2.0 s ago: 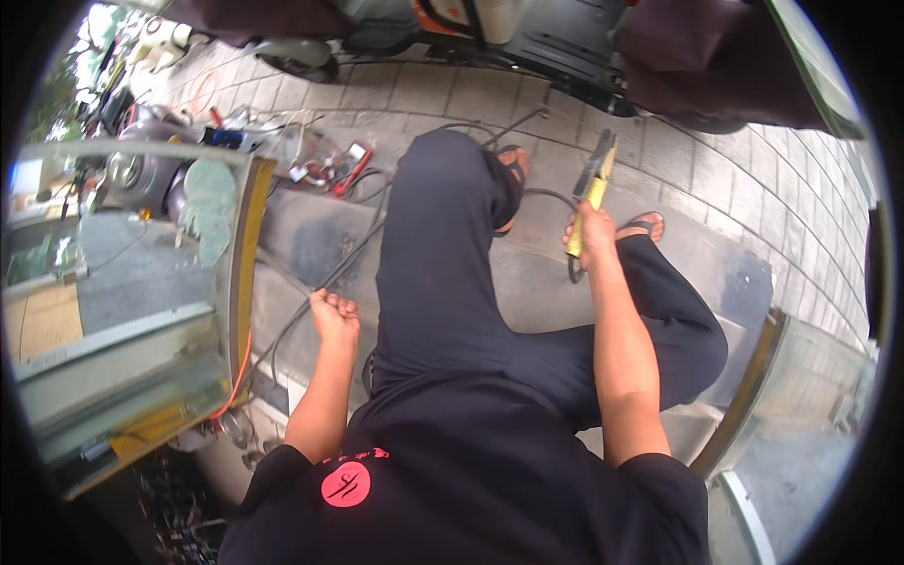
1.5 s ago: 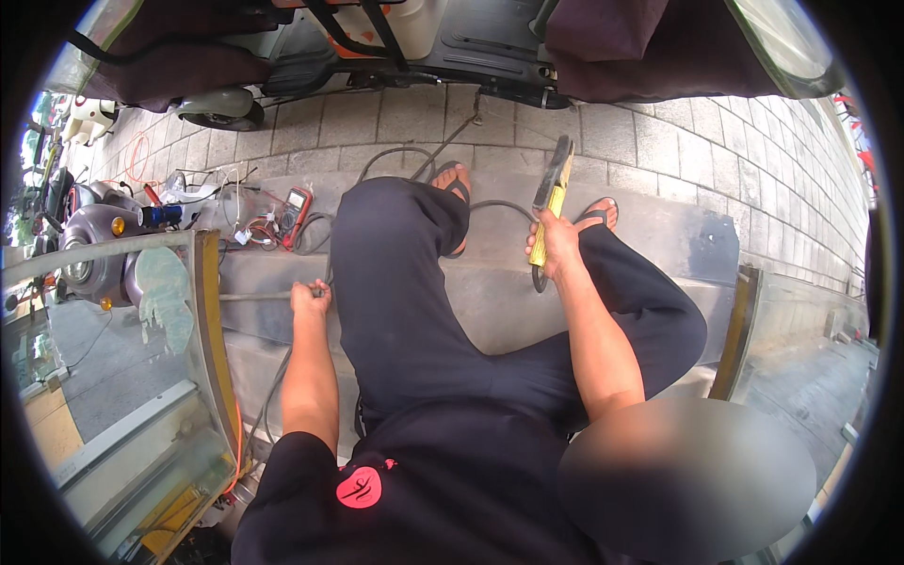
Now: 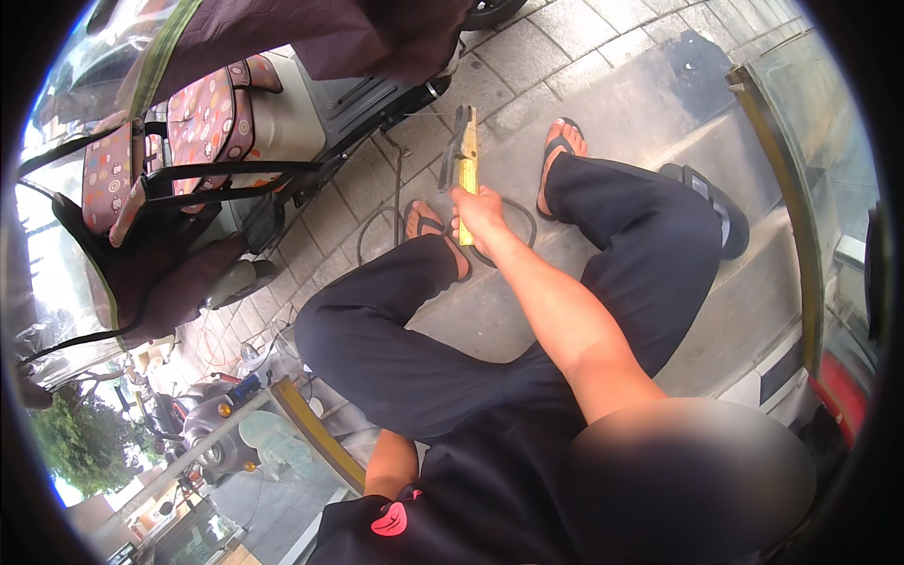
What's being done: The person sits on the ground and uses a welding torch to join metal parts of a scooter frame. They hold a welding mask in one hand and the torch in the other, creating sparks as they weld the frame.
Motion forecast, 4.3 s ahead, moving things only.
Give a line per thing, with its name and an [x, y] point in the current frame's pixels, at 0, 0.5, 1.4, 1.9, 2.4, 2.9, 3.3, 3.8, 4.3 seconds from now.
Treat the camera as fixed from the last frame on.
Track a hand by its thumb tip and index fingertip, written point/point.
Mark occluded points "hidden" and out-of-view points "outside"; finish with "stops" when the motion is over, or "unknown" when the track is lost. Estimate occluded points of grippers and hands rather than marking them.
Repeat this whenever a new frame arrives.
yellow welding electrode holder: [465, 172] [461, 189] [475, 201] [476, 168] [495, 180] [483, 195] [495, 177] [480, 182] [475, 178]
black welding mask: [713, 212] [713, 212] [696, 211] [675, 102] [359, 466] [418, 454] [492, 392] [514, 347] [511, 337]
left hand: [402, 370]/[407, 369] [273, 297]/[260, 284] [677, 182]/[665, 192] [669, 95]/[664, 98] [268, 469]/[290, 444] [363, 360]/[391, 354] [476, 334]/[462, 257] [561, 429]/[467, 329] [545, 423]/[484, 339]
right hand: [454, 191]/[460, 197] [448, 207]/[453, 212] [460, 214]/[464, 222] [459, 205]/[447, 205] [477, 191]/[482, 198] [466, 202]/[470, 210] [471, 205]/[475, 217] [466, 201]/[472, 217] [462, 208]/[465, 221]

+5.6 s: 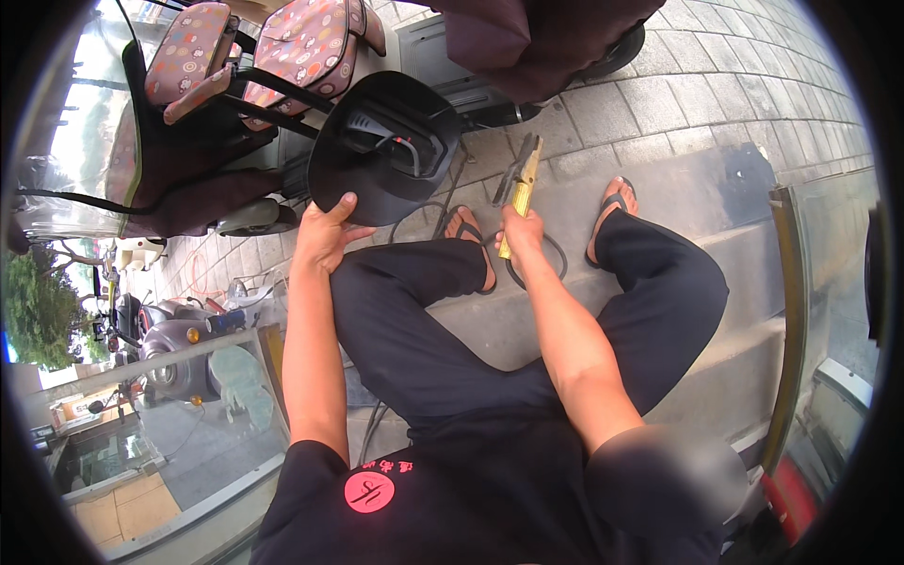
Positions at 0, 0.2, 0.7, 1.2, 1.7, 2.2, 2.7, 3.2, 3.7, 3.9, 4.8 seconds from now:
black welding mask: [384, 148] [399, 157] [408, 163] [415, 177] [417, 176] [395, 159] [397, 160] [410, 167] [409, 163] [399, 157] [406, 170]
left hand: [353, 193]/[352, 184] [364, 197]/[360, 184] [370, 198]/[369, 188] [380, 198]/[380, 184] [381, 198]/[380, 186] [362, 196]/[359, 186] [362, 196]/[356, 182] [370, 199]/[368, 188] [369, 196]/[367, 185] [364, 194]/[360, 183] [367, 203]/[365, 191]

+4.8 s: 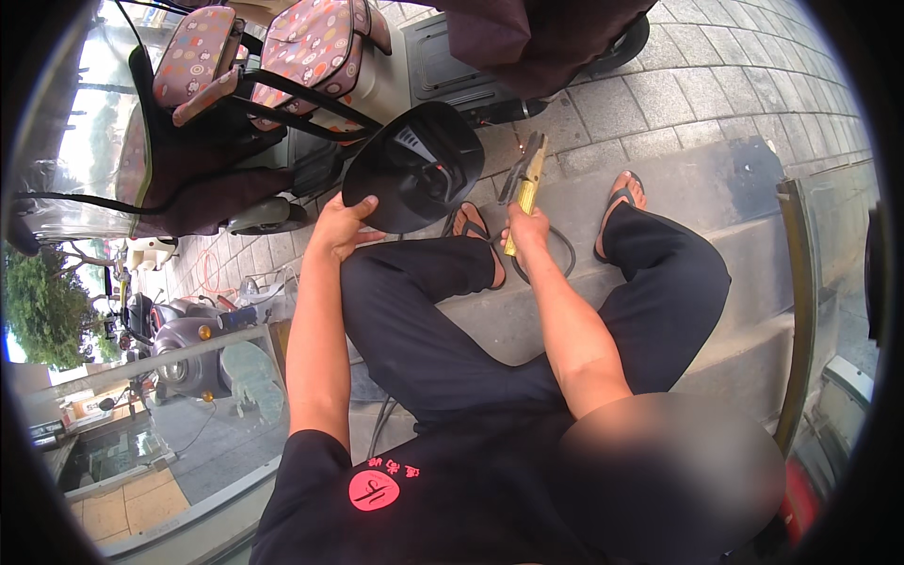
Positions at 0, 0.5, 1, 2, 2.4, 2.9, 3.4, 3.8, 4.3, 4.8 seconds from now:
black welding mask: [414, 167] [428, 178] [433, 184] [397, 155] [405, 163] [417, 167] [429, 168] [409, 161] stops

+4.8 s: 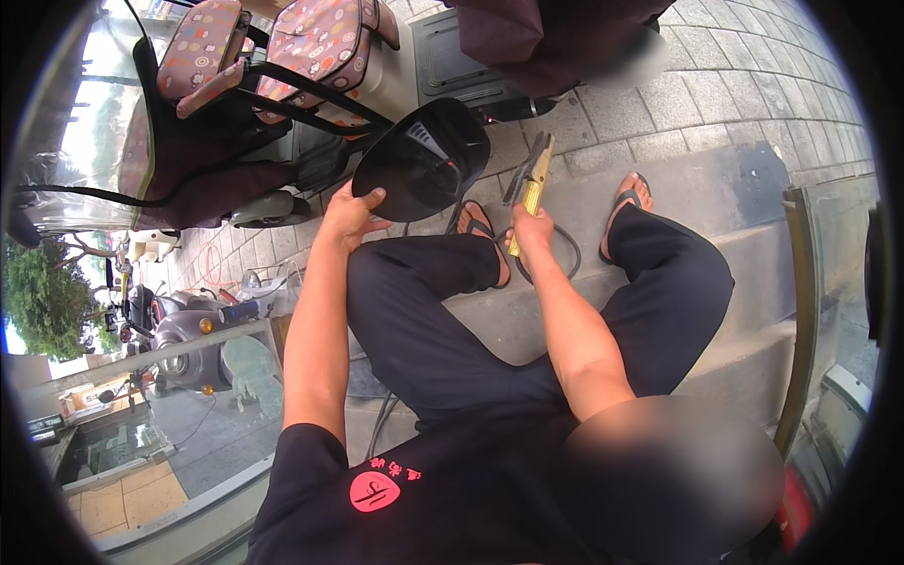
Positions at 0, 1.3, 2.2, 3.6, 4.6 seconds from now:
yellow welding electrode holder: [531, 191] [537, 193] [555, 189] [533, 173] [540, 167]
black welding mask: [421, 160] [422, 159] [388, 159] [431, 215] [442, 186]
left hand: [384, 190]/[381, 176] [382, 192]/[381, 180] [363, 197]/[361, 186] [386, 227]/[393, 209] [399, 204]/[401, 185]
right hand: [514, 202]/[520, 211] [521, 204]/[525, 213] [586, 190]/[584, 174] [561, 169]/[560, 157] [557, 162]/[558, 152]

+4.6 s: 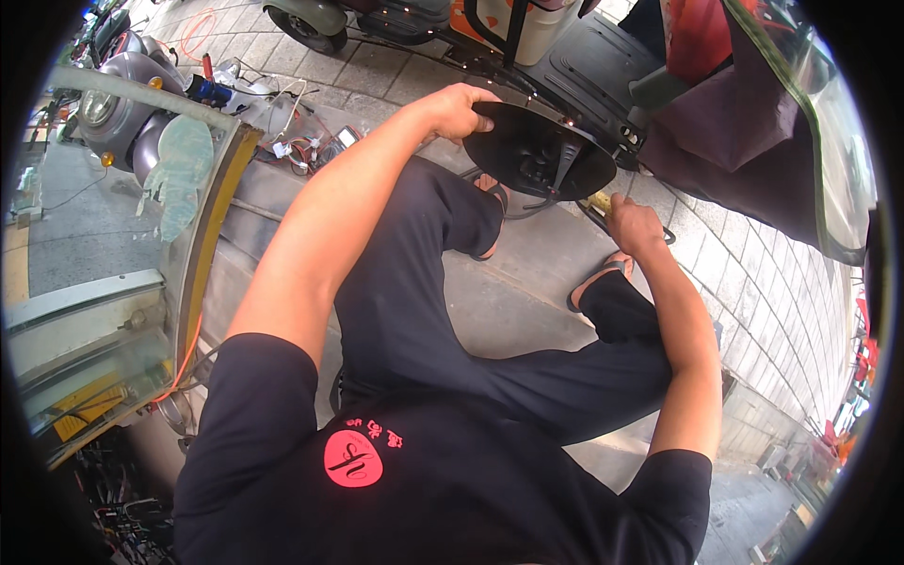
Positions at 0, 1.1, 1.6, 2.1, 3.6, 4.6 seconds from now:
black welding mask: [540, 151] [516, 164] [521, 168] [525, 167] [529, 174] [534, 169]
left hand: [491, 127]/[503, 114] [470, 136]/[484, 124] [475, 138]/[491, 128] [479, 138]/[495, 129] [483, 143]/[498, 133] [486, 140]/[502, 129]

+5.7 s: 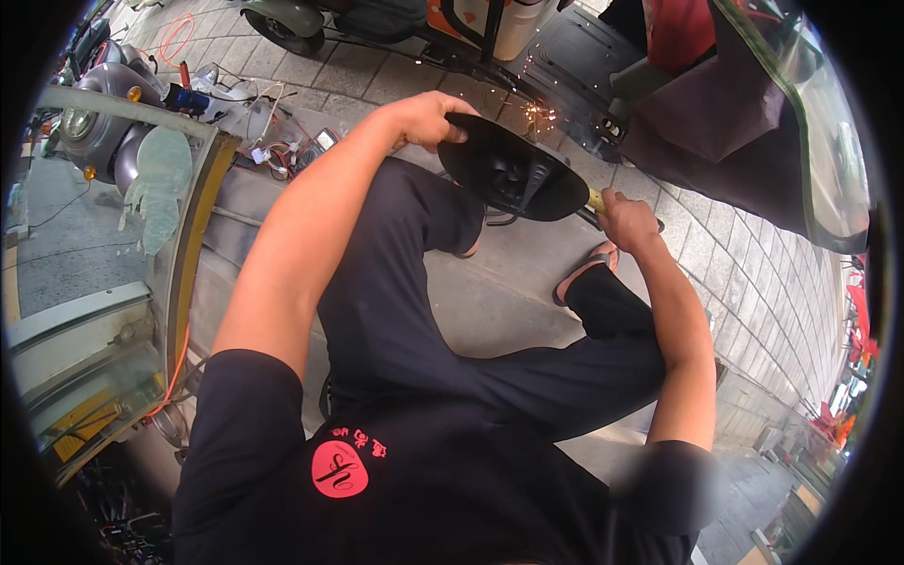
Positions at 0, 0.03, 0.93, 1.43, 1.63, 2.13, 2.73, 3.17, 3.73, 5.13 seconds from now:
black welding mask: [514, 167] [513, 168] [514, 170] [523, 168] [525, 167] [535, 153] [518, 166] [517, 168] [523, 165] [528, 163]
left hand: [465, 140]/[480, 128] [465, 141]/[480, 128] [467, 141]/[484, 129] [473, 140]/[490, 130] [475, 139]/[495, 127] [481, 128]/[496, 114] [468, 139]/[490, 129] [469, 139]/[491, 130] [472, 135]/[493, 128] [477, 134]/[494, 125]

